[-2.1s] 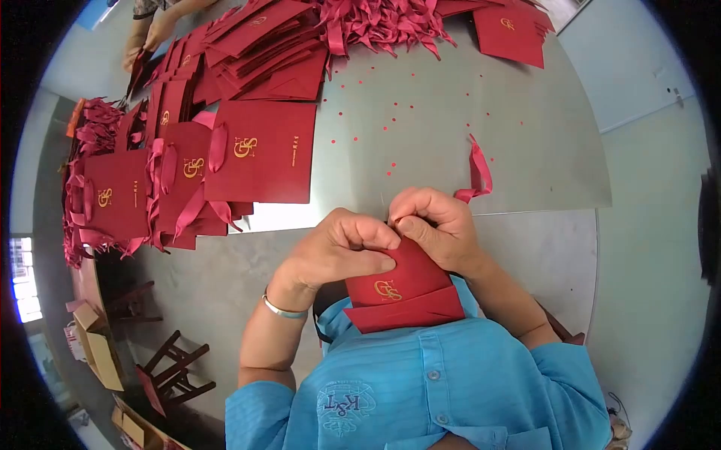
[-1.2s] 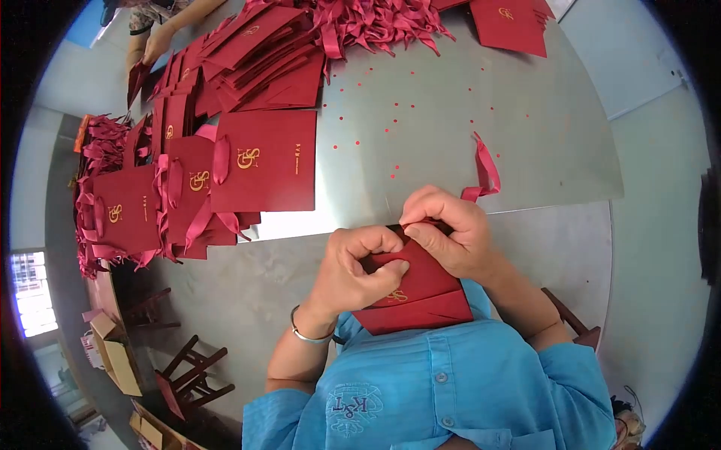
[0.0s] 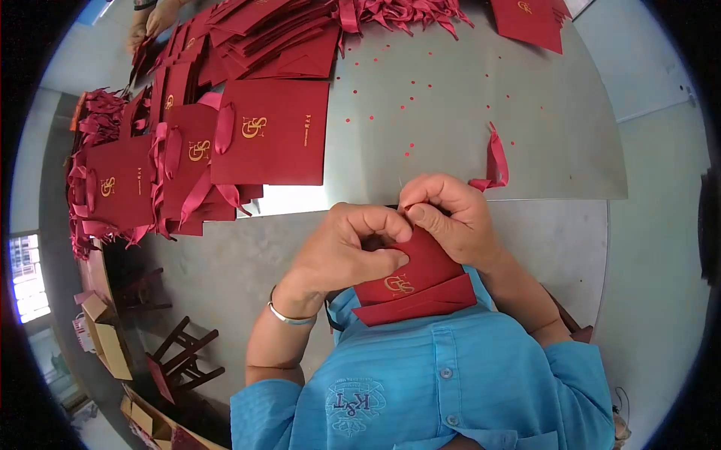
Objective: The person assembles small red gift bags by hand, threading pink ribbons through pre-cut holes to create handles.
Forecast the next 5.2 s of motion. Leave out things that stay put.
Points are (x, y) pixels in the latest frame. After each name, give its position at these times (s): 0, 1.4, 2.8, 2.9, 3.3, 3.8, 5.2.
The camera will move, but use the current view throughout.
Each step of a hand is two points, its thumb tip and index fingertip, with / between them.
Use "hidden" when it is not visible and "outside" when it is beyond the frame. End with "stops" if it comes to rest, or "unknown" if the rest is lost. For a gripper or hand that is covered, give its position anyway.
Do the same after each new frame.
small red gift bag with gold logo: (412, 274) (409, 268) (399, 281) (399, 280) (408, 286) (430, 282) (437, 279)
pink satin ribbon: (497, 171) (500, 167) (489, 178) (487, 177) (488, 175) (466, 260) (476, 230)
left hand: (399, 261)/(405, 244) (401, 240)/(401, 234) (397, 243)/(415, 224) (397, 242)/(416, 220) (403, 244)/(418, 224) (422, 251)/(417, 233) (421, 247)/(424, 225)
right hand: (412, 212)/(408, 206) (434, 233)/(436, 228) (428, 240)/(427, 239) (429, 241)/(425, 240) (432, 241)/(430, 242) (446, 206)/(416, 199) (466, 166)/(462, 135)

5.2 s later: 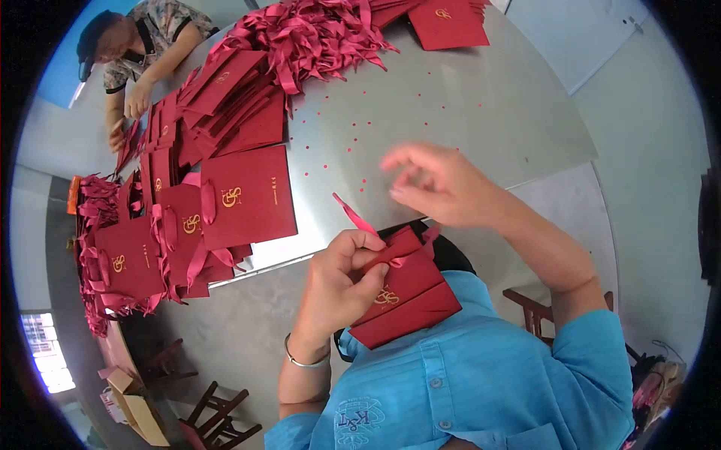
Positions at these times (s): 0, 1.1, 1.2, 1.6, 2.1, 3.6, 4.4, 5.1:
small red gift bag with gold logo: (403, 290) (396, 289) (397, 288) (392, 288) (386, 291) (376, 298) (376, 296) (350, 308)
pink satin ribbon: (428, 238) (463, 250) (466, 271) (445, 255) (400, 253) (400, 254) (409, 255) (334, 245)
left hand: (383, 266)/(379, 246) (381, 252)/(387, 243) (383, 251)/(387, 242) (382, 248)/(384, 242) (365, 254)/(370, 230) (340, 291)/(338, 268) (345, 282)/(343, 273) (332, 290)/(341, 276)
right hand: (400, 187)/(389, 162) (557, 268)/(556, 271) (560, 288)/(563, 285) (550, 299)/(546, 252) (397, 236)/(395, 232) (387, 237)/(388, 231) (398, 234)/(396, 228) (349, 281)/(344, 284)

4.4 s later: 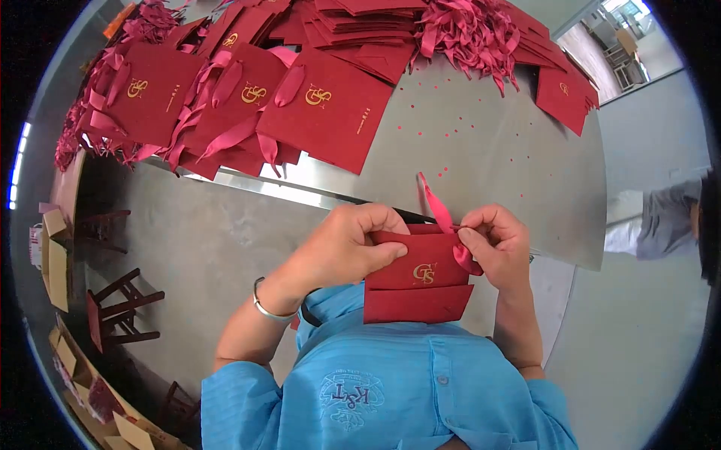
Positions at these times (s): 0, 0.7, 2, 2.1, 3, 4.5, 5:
small red gift bag with gold logo: (417, 277) (396, 277) (434, 285) (439, 283) (445, 285) (452, 290) (454, 293)
pink satin ribbon: (463, 256) (426, 208) (458, 309) (464, 313) (449, 318) (446, 283) (452, 283)
left hand: (398, 247)/(401, 239) (380, 249)/(399, 240) (400, 255)/(410, 246) (398, 252)/(406, 242) (405, 264)/(426, 254) (406, 267)/(438, 258) (409, 267)/(437, 261)
right hand: (464, 233)/(466, 227) (413, 249)/(417, 250) (427, 225)/(406, 215) (428, 234)/(402, 222) (426, 239)/(411, 228) (457, 227)/(466, 232) (457, 224)/(448, 206)

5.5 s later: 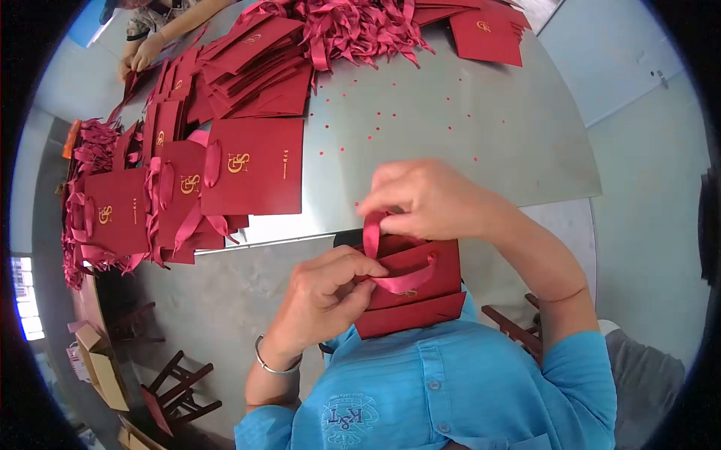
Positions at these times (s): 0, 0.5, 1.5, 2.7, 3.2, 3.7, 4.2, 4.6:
pink satin ribbon: (406, 282) (407, 281) (401, 269) (396, 248) (393, 244) (382, 250) (378, 237) (384, 247)
left hand: (362, 284)/(378, 274) (363, 281)/(381, 272) (367, 275)/(383, 271) (370, 258)/(373, 238) (362, 247)/(370, 234) (362, 245)/(374, 241) stops
right hand: (383, 225)/(378, 219) (400, 234)/(410, 234) (384, 225)/(365, 224) (415, 199)/(426, 209) (427, 227)/(423, 217) (388, 265)/(384, 244) (389, 252)/(394, 245) (391, 252)/(398, 247)

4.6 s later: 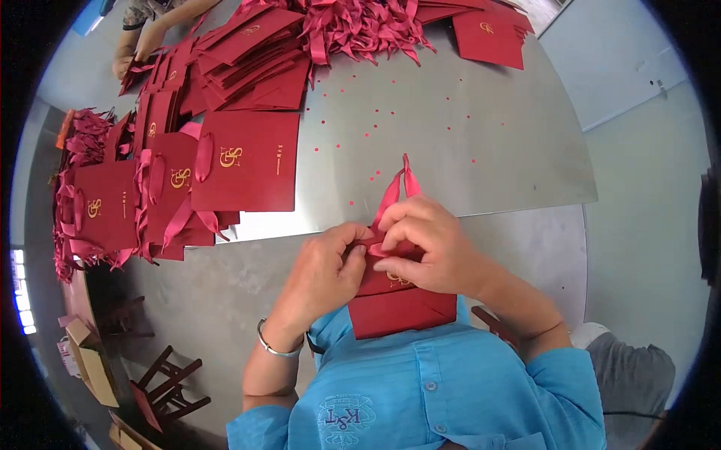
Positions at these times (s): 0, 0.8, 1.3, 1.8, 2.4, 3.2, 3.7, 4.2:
small red gift bag with gold logo: (401, 288) (406, 291) (403, 286) (413, 293) (428, 301) (434, 305) (431, 300) (424, 294)
pink satin ribbon: (380, 249) (399, 254) (392, 248) (404, 256) (419, 264) (426, 274) (422, 269) (413, 267)
left hand: (361, 246)/(370, 239) (382, 265)/(374, 253) (373, 261)/(367, 234) (380, 238)/(389, 252) (402, 241)/(406, 248) (431, 204)/(435, 212) (409, 187)/(419, 194) (376, 240)/(387, 232)
right hand: (386, 254)/(394, 249) (413, 208)/(427, 220) (420, 254)/(417, 233) (432, 255)/(421, 234) (446, 267)/(431, 249) (453, 275)/(439, 253) (448, 267)/(436, 244) (441, 263)/(430, 239)

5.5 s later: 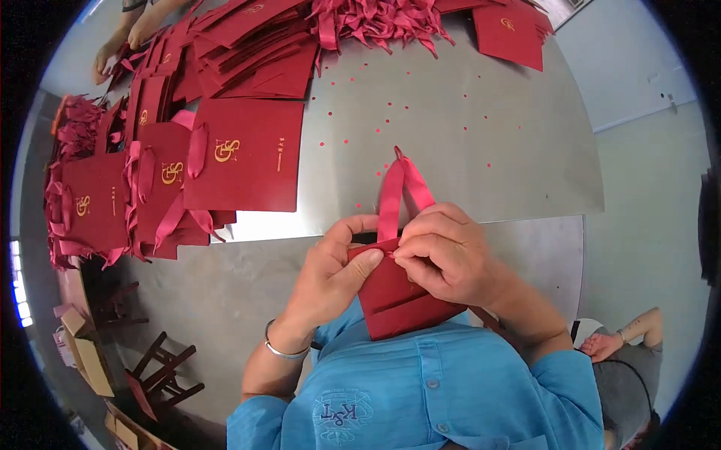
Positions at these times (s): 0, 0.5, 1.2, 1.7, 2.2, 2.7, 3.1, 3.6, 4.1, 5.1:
small red gift bag with gold logo: (408, 292) (420, 288) (417, 292) (534, 91) (434, 148) (431, 143) (432, 143) (428, 142) (433, 142) (420, 233)
pink satin ribbon: (391, 231) (424, 263) (411, 262) (510, 16) (346, 114) (327, 97) (340, 88) (337, 84) (337, 86) (421, 109)
pink satin ribbon: hidden hidden hidden hidden hidden hidden hidden outside outside (557, 178)
left hand: (379, 251)/(381, 220) (406, 290)/(407, 246) (399, 293)/(407, 261) (412, 262)/(416, 238) (376, 191)/(370, 178) (402, 111)/(384, 101) (407, 110)/(392, 103) (407, 108)/(394, 101) (408, 110)/(394, 105) (431, 181)/(443, 163)
right hand: (405, 254)/(405, 250) (442, 229)/(464, 238) (453, 226)/(451, 230) (557, 147)/(558, 109) (454, 186)/(476, 143) (465, 129)/(467, 113) (390, 25)/(392, 14) (337, 5)/(333, 5) outside (473, 172)/(475, 161)

